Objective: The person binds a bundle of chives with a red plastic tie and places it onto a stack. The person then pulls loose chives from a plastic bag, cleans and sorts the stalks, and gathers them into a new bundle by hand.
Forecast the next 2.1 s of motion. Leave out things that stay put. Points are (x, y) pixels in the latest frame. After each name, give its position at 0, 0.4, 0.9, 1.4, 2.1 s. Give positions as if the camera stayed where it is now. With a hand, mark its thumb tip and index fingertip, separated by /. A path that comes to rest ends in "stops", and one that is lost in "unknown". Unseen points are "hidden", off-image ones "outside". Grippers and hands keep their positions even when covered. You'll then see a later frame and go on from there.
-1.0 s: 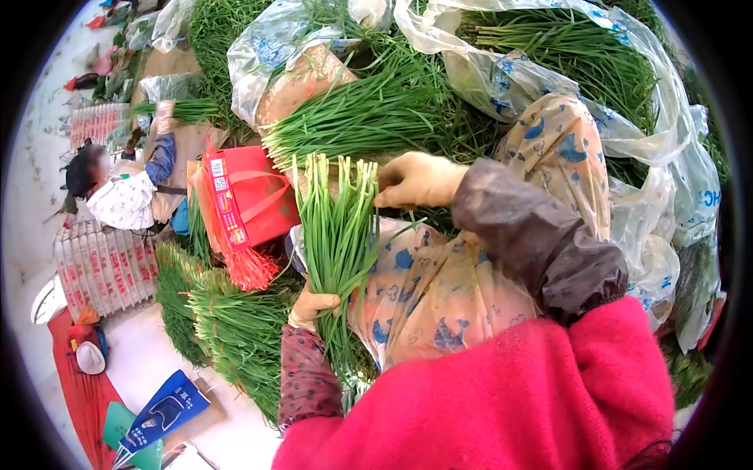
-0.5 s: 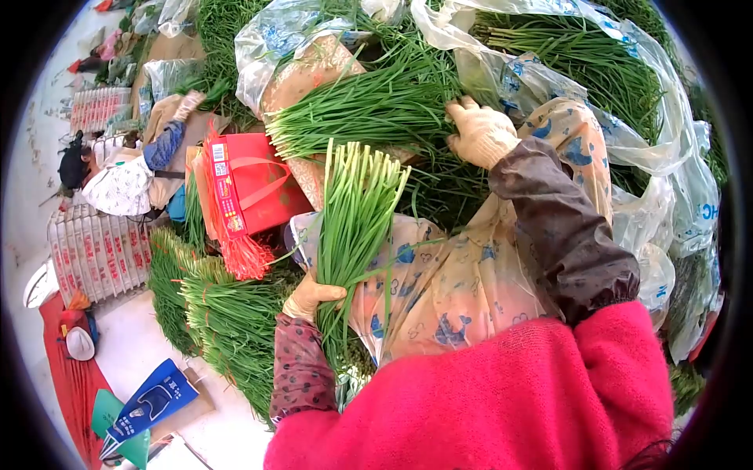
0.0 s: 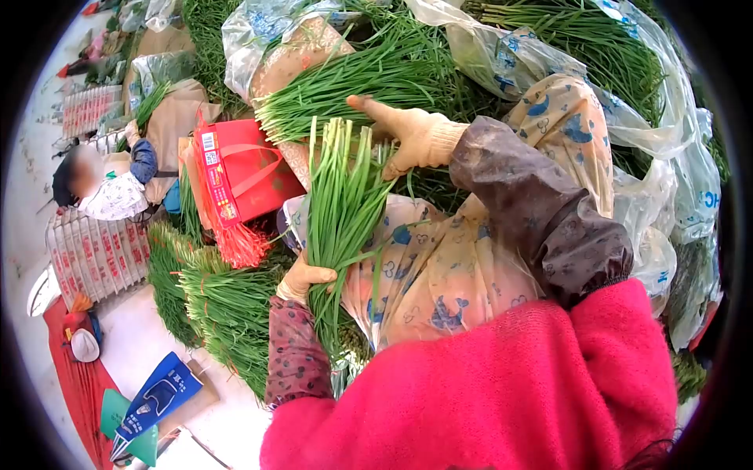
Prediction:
bunch of green chives: (338, 211) (338, 208) (333, 209) (342, 210) (360, 211)
left hand: (334, 276)/(344, 244) (331, 272)/(345, 245) (332, 271)/(344, 239) (338, 275)/(355, 238) (340, 277)/(355, 233)
right hand: (388, 170)/(354, 104) (399, 92)/(390, 70) (428, 187)/(420, 181) (386, 169)/(382, 142) (414, 151)/(417, 145)

